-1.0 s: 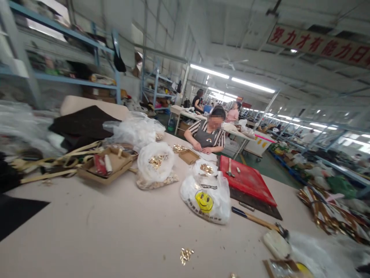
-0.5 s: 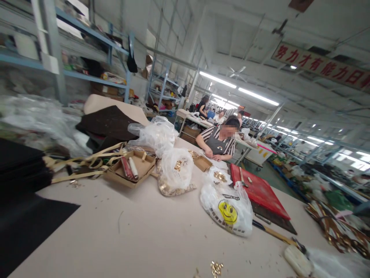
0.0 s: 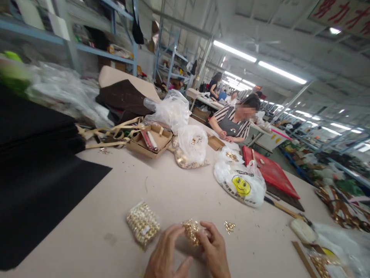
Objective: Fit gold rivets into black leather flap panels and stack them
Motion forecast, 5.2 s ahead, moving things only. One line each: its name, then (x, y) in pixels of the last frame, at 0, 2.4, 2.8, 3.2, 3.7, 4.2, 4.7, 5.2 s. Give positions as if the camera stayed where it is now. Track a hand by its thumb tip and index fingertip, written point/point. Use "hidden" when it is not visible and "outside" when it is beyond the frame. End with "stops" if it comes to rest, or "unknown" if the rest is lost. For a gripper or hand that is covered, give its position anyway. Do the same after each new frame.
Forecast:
small clear plastic rivet bag: (193, 231) hidden (221, 244) (214, 245) (211, 249) (213, 247) (223, 242) (226, 233)

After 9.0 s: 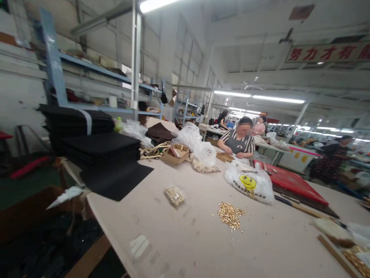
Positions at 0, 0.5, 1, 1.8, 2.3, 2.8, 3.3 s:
labelled packet of gold rivet caps: (175, 195) (176, 198) (179, 197) (188, 250) (188, 250) (190, 258) (191, 257)
left hand: outside (172, 189)/(170, 185) (175, 189)/(176, 186) (188, 235)/(197, 230) (191, 237)/(198, 235) (196, 246)/(202, 245) (195, 245)/(199, 243)

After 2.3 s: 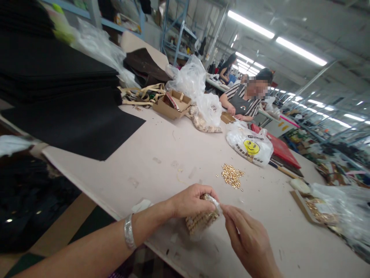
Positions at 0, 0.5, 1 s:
left hand: (214, 211)/(218, 207) (219, 219)/(222, 215) (218, 219)/(220, 215)
right hand: (229, 218)/(221, 208) (230, 220)/(227, 215) (233, 210)/(231, 205)

